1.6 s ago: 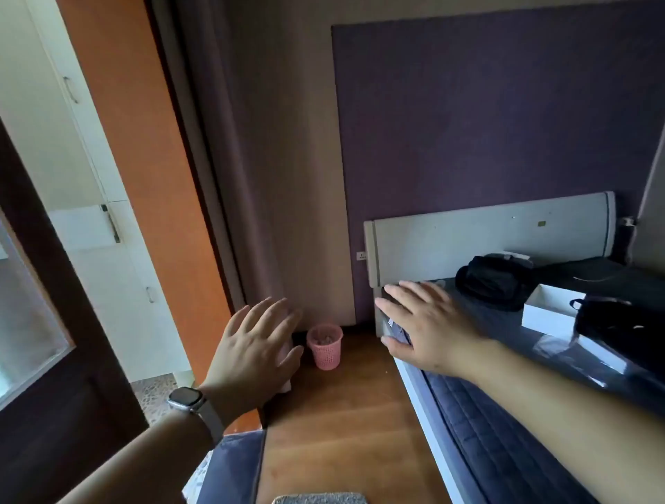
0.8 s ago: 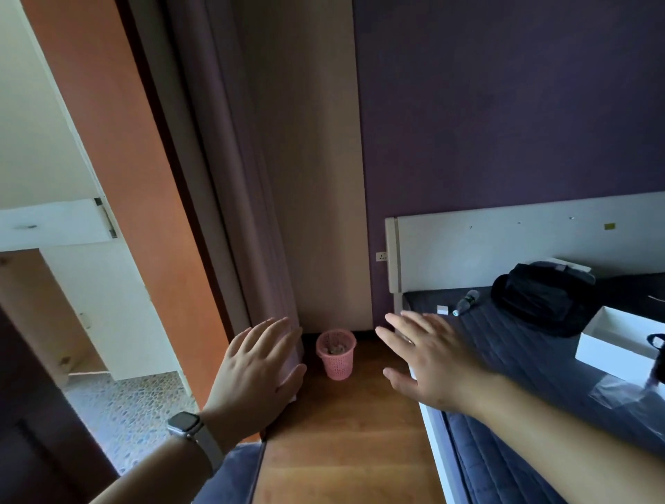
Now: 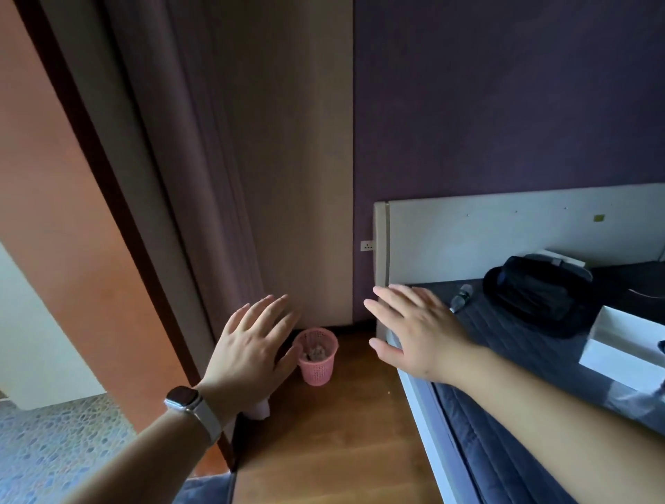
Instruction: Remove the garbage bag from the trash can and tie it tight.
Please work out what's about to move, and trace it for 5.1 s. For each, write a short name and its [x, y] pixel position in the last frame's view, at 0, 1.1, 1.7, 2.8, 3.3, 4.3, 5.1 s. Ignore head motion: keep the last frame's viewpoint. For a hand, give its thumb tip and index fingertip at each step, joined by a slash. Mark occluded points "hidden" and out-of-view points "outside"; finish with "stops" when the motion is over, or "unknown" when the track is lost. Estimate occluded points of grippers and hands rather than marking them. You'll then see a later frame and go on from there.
left hand: [297, 348]/[292, 314] [325, 263]/[316, 256] [297, 242]/[290, 245] [298, 290]/[288, 290] [308, 349]/[297, 349] [303, 362]/[305, 360] [302, 362]/[305, 365]
right hand: [374, 338]/[374, 306] [363, 257]/[358, 249] [333, 237]/[332, 234] [310, 274]/[304, 276] [323, 319]/[317, 318] [335, 336]/[333, 336] [326, 329]/[330, 327]

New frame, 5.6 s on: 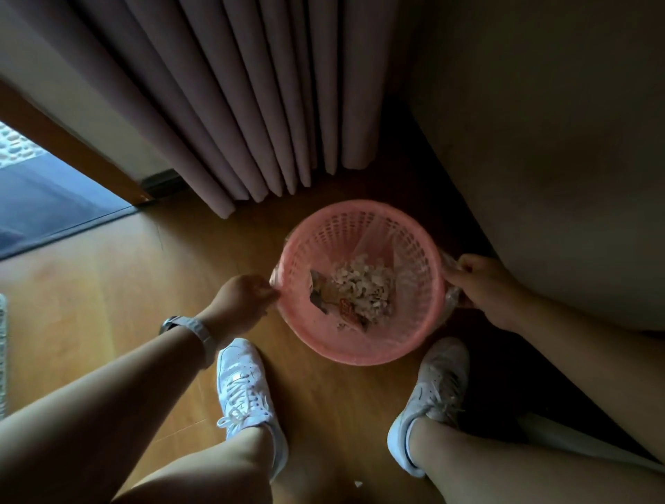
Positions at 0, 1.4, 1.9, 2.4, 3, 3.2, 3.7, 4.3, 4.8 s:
translucent plastic garbage bag: [359, 287] [355, 278] [359, 279] [362, 275] [372, 276] [372, 278] [375, 293] [383, 269] [388, 283]
left hand: [278, 291]/[273, 300] [280, 266]/[281, 276] [274, 271]/[293, 254] [313, 252]/[297, 220] [321, 235]/[328, 237] [329, 243]/[315, 236] [305, 308]/[302, 294] [317, 267]/[318, 275] [311, 248]/[313, 264]
right hand: [435, 267]/[458, 284] [426, 266]/[442, 264] [415, 250]/[407, 228] [400, 233]/[399, 233] [405, 246]/[402, 247] [407, 244]/[411, 247] [442, 324]/[432, 306] [443, 252]/[438, 251] [442, 272]/[434, 230]

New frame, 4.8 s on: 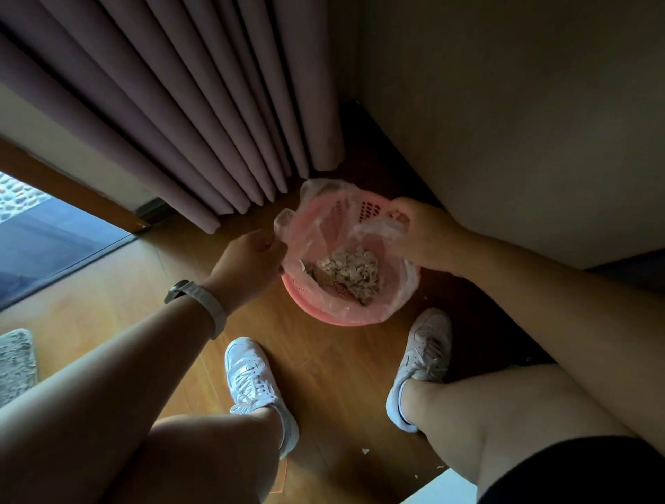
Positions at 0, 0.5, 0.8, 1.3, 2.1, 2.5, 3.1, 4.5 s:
translucent plastic garbage bag: [347, 260] [350, 263] [350, 262] [352, 259] [354, 250] [349, 246] [347, 243] [335, 242]
left hand: [279, 241]/[284, 254] [288, 259]/[285, 228] [304, 247]/[296, 237] [297, 227]/[302, 232] [344, 206]/[347, 209] [338, 188]/[340, 203] [334, 190]/[323, 212] [282, 231]/[279, 225]
right hand: [388, 243]/[378, 211] [420, 258]/[419, 242] [418, 260]/[416, 246] [405, 225]/[404, 231] [352, 169]/[343, 181] [336, 207]/[331, 174] [341, 185]/[326, 162] [359, 174]/[353, 157]

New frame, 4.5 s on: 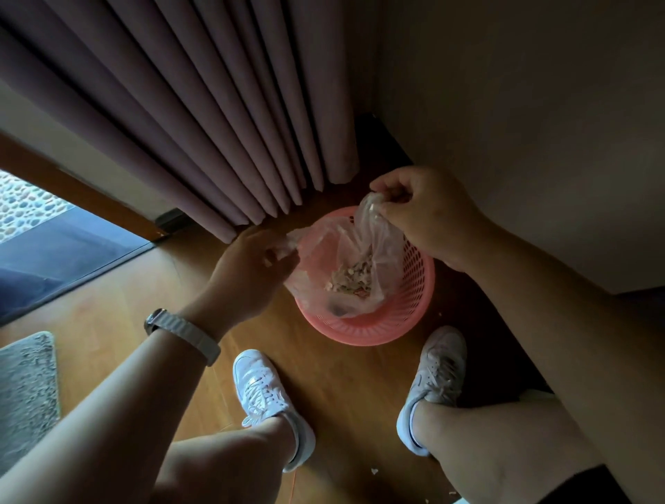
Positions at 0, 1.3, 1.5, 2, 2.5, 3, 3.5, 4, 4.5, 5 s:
translucent plastic garbage bag: [348, 265] [354, 277] [352, 280] [355, 270] [363, 276] [362, 272] [361, 273] [354, 275] [346, 264] [348, 252]
left hand: [295, 252]/[292, 246] [344, 235]/[345, 225] [338, 229]/[334, 221] [324, 213]/[325, 213] [371, 240]/[339, 208] [350, 231]/[352, 213] [340, 226]/[343, 212] [333, 221]/[341, 208] [320, 221]/[331, 203] [318, 209]/[321, 208]
right hand: [374, 198]/[368, 181] [339, 209]/[336, 216] [333, 229]/[322, 213] [354, 195]/[349, 203] [347, 199]/[349, 205] [343, 211]/[349, 203] [344, 237]/[344, 232] [336, 228]/[338, 208] [342, 206]/[335, 200] [361, 184]/[357, 182]

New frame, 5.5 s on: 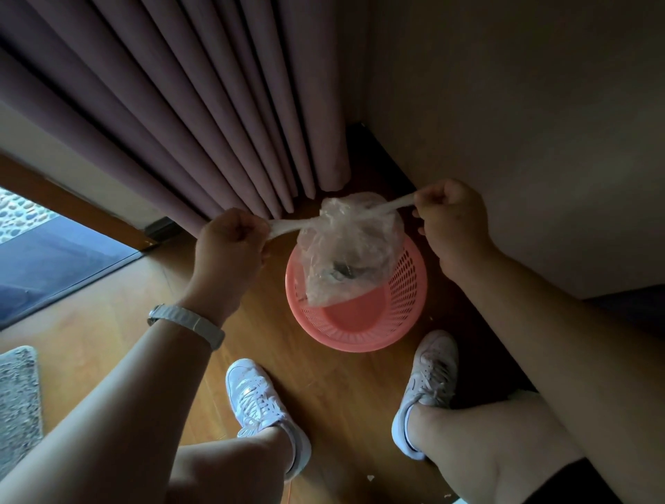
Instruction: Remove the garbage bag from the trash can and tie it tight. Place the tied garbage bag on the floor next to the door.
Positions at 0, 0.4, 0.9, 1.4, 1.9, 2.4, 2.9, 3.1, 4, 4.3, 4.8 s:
translucent plastic garbage bag: [348, 249] [341, 255] [341, 239] outside hidden hidden hidden hidden hidden hidden hidden
left hand: [259, 221]/[266, 222] [320, 192]/[326, 193] [342, 174]/[333, 146] unknown
right hand: [420, 193]/[416, 195] [342, 197]/[337, 204] [338, 149]/[334, 150] outside unknown

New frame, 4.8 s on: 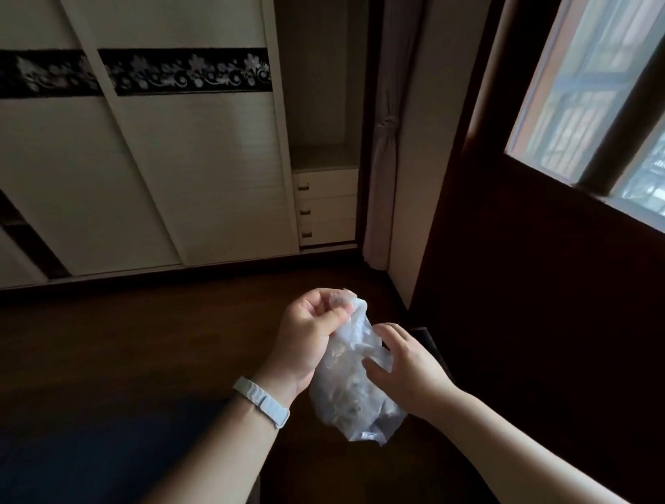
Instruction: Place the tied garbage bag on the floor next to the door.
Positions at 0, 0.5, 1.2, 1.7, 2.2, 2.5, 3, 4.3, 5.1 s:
translucent plastic garbage bag: [353, 379] [292, 282] [242, 201] [172, 172] [123, 166] [90, 155] [20, 168] outside outside
left hand: [350, 306]/[352, 302] [288, 233]/[287, 229] [231, 168]/[231, 168] [159, 142]/[158, 142] [105, 139]/[107, 142] [68, 134]/[70, 132] outside outside outside
right hand: [361, 357]/[369, 321] [298, 276]/[301, 256] [240, 196]/[238, 185] [173, 169]/[171, 161] [120, 162]/[115, 155] [85, 153]/[77, 149] [6, 163]/outside outside outside

